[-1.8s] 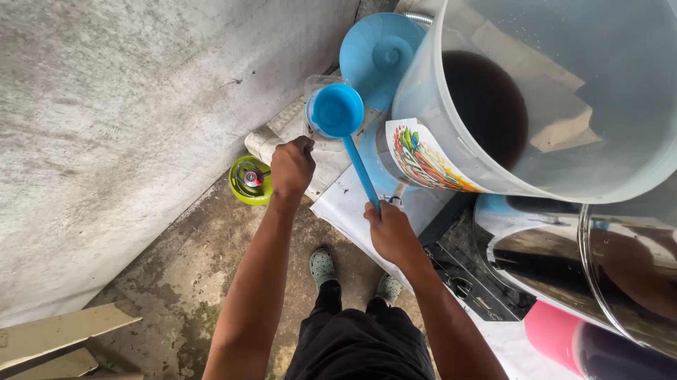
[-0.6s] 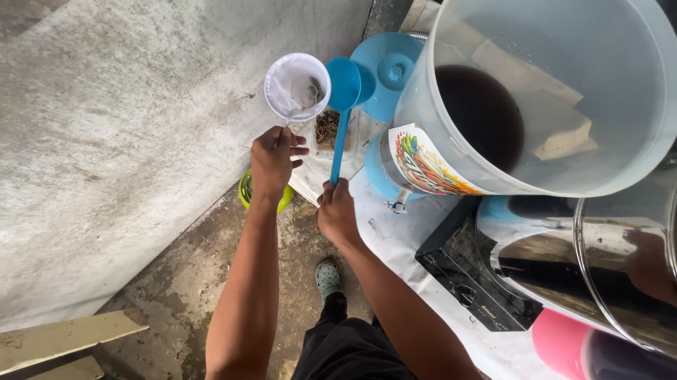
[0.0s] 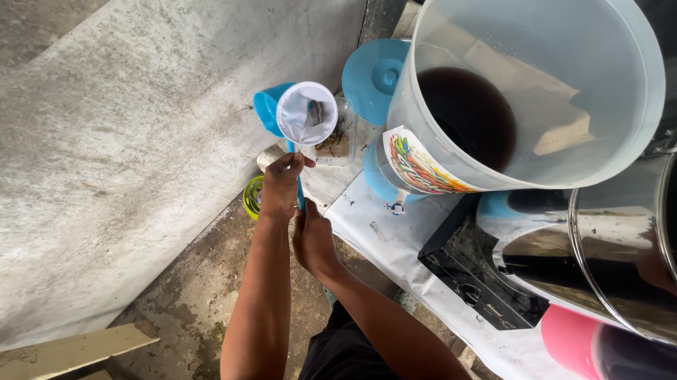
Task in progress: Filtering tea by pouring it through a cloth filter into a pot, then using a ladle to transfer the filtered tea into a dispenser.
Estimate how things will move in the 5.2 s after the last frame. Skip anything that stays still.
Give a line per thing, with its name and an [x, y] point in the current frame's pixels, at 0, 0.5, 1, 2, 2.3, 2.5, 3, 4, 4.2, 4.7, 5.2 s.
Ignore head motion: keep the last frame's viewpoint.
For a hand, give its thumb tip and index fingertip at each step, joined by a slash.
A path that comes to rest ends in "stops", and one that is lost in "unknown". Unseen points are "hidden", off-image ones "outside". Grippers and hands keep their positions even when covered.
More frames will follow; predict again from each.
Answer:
blue plastic ladle: [281, 128] [270, 121] [282, 116] [284, 118] [288, 121] [286, 122] [267, 114] [285, 114] [282, 116] [292, 117] [291, 110]
white cloth filter with wire handle: [307, 114] [314, 119] [322, 127] [322, 131] [328, 137] [326, 138] [310, 127] [327, 133] [324, 134] [329, 137] [331, 125]
left hand: [299, 154]/[311, 163] [296, 153]/[303, 166] [298, 154]/[303, 167] [300, 159]/[305, 170] [302, 161]/[306, 174] [300, 162]/[305, 174] [287, 158]/[293, 168] [300, 159]/[302, 170] [296, 161]/[299, 171] [304, 158]/[304, 169] [307, 153]/[306, 163]
right hand: [300, 212]/[300, 203] [311, 197]/[299, 191] [343, 141]/[332, 139] [341, 134]/[344, 127] [341, 136]/[341, 129] [344, 137]/[342, 129] [335, 138]/[340, 134] [337, 138]/[340, 137] [340, 135]/[343, 133] [349, 127]/[347, 133] [349, 135]/[361, 129]

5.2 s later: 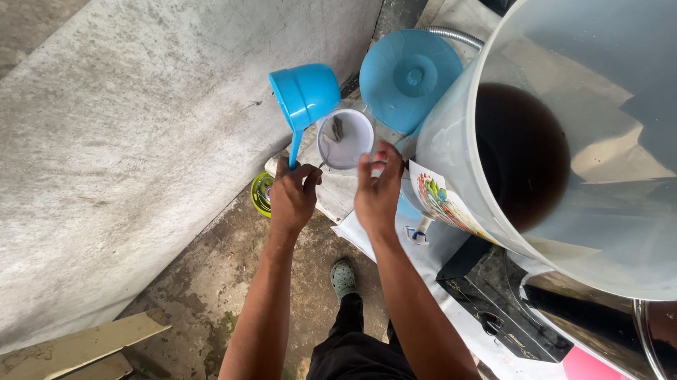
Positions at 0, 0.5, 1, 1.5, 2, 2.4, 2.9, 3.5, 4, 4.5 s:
blue plastic ladle: [300, 121] [298, 126] [295, 130] [289, 132] [300, 139] [301, 137] [294, 133] [301, 132] [291, 128] [292, 130]
white cloth filter with wire handle: [345, 139] [345, 142] [341, 145] [336, 147] [347, 162] [345, 162] [336, 154] [338, 146] [329, 141] [327, 141]
left hand: [318, 171]/[317, 182] [317, 176]/[317, 187] [315, 180]/[315, 190] [308, 182]/[311, 192] [313, 195]/[313, 204] [310, 194]/[309, 203] [303, 183]/[302, 193] [310, 174]/[309, 184] [303, 170]/[302, 182] [302, 172]/[300, 183]
right hand: [366, 155]/[380, 144] [373, 175]/[351, 179] [349, 178]/[343, 176] [362, 190]/[352, 191] [374, 129]/[348, 138] [352, 145]/[344, 147] [356, 143]/[360, 141] [353, 140]/[359, 133] [355, 142]/[359, 137] [363, 147]/[366, 139]

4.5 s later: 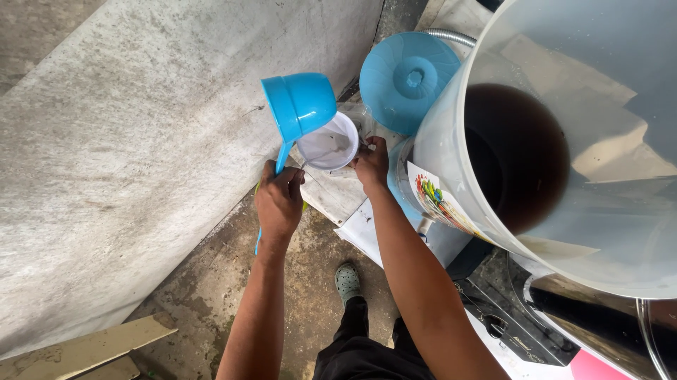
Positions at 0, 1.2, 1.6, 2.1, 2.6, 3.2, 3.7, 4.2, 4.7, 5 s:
blue plastic ladle: [292, 132] [305, 132] [302, 133] [306, 133] [301, 134] [311, 145] [342, 102] [363, 55] [345, 159] [345, 190]
white cloth filter with wire handle: [328, 142] [337, 144] [335, 142] [339, 141] [346, 142] [362, 152] [387, 168] [350, 182] [326, 164] [340, 169]
left hand: [302, 173]/[301, 183] [311, 171]/[311, 184] [312, 173]/[311, 184] [315, 173]/[317, 184] [325, 179]/[328, 189] [333, 196]/[329, 195] [336, 201]/[336, 205] [330, 206]/[333, 209] [321, 194]/[330, 199] [318, 205]/[331, 206]
right hand: [364, 148]/[367, 139] [352, 147]/[351, 149] [359, 152]/[355, 151] [369, 153]/[361, 146] [340, 199]/[331, 200] [308, 174]/[311, 171] [338, 135]/[337, 140] [355, 101]/[348, 91] [351, 203]/[356, 175] [360, 227]/[346, 217]

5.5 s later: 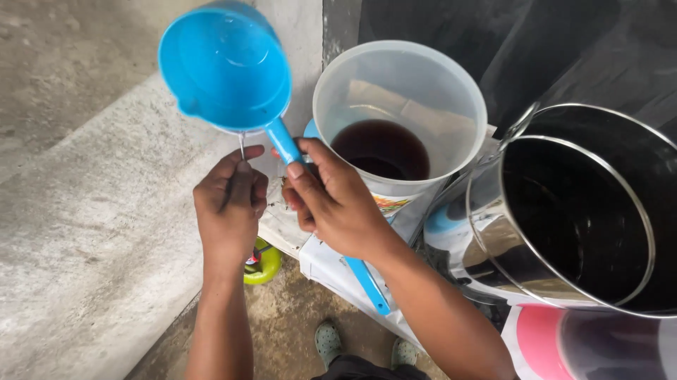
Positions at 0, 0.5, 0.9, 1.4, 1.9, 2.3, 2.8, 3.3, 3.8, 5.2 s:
blue plastic ladle: [262, 112] [478, 105] [551, 105] outside [651, 159] [662, 173] [615, 172] [599, 170] [669, 151] [660, 149]
white cloth filter with wire handle: [239, 128] [402, 113] [435, 89] [481, 40] [606, 76] [545, 175] [492, 176] [486, 189] [572, 151] [558, 133]
left hand: [242, 167]/[264, 150] [395, 153]/[417, 139] [432, 139]/[448, 138] [460, 129]/[467, 137] [532, 179]/[536, 186] [504, 174]/[494, 173] [463, 164]/[459, 162] [454, 192]/[447, 200] [526, 150]/[527, 161] [504, 151]/[508, 163]
right hand: [293, 166]/[277, 156] [503, 166]/[468, 158] [562, 177]/[516, 167] outside/[626, 172] [663, 219]/[623, 208] [656, 229]/[643, 216] [622, 227]/[606, 211] [612, 228]/[594, 212] [667, 222]/[647, 204] [652, 211]/[634, 194]

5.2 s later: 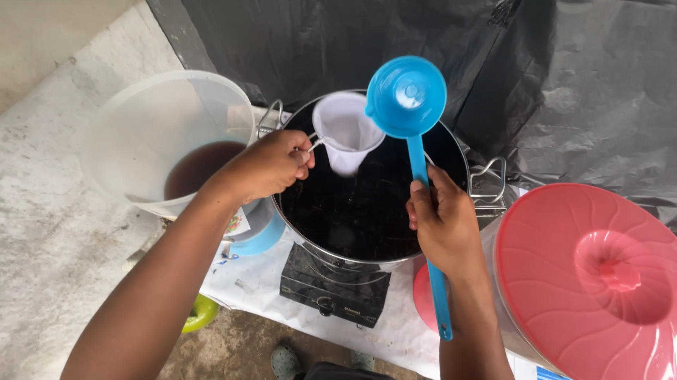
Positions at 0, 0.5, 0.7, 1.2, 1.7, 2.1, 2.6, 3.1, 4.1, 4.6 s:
blue plastic ladle: [413, 129] [414, 129] [404, 135] [399, 146] [425, 129] [383, 121] [220, 96] [263, 80] [351, 183] [338, 189]
white cloth filter with wire handle: [347, 130] [353, 137] [347, 145] [343, 161] [320, 110] [236, 55] [84, 62] [159, 117] [203, 133] [204, 135]
left hand: [306, 155]/[314, 165] [307, 165]/[316, 178] [306, 172]/[312, 185] [296, 186]/[305, 200] [265, 161]/[276, 166] [184, 135]/[209, 151] [92, 154]/[124, 155] [136, 165]/[155, 170] [167, 156]/[166, 159] [175, 167]/[184, 160]
right hand: [418, 185]/[413, 171] [419, 186]/[408, 168] [410, 188]/[401, 175] [402, 194]/[394, 185] [435, 174]/[412, 171] [391, 188]/[374, 163] [256, 168]/[235, 148] [305, 136]/[291, 125] [364, 205]/[371, 198] [364, 211]/[367, 211]

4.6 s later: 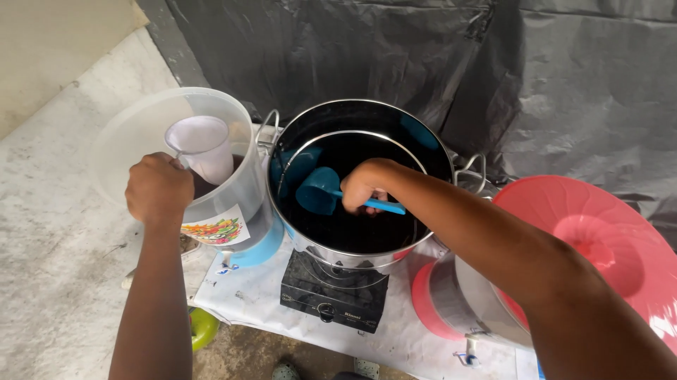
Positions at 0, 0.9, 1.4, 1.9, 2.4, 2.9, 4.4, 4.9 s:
blue plastic ladle: [330, 192] [350, 176] [356, 195] [359, 219] [332, 202] [351, 183] [329, 195] [363, 194]
white cloth filter with wire handle: [201, 146] [193, 141] [197, 144] [198, 140] [198, 140] [200, 144] [188, 141] [186, 140]
left hand: [174, 177]/[182, 171] [160, 174]/[171, 171] [163, 177]/[176, 170] [160, 178]/[176, 170] [160, 181]/[176, 171] [166, 169]/[172, 173] [152, 184]/[168, 173] [151, 183]/[167, 172]
right hand: [355, 213]/[358, 213] [387, 179]/[387, 179] [407, 200]/[394, 210] [389, 194]/[386, 205] [379, 178]/[374, 196] [379, 172]/[381, 186] [372, 187]/[370, 198] [387, 184]/[383, 187]

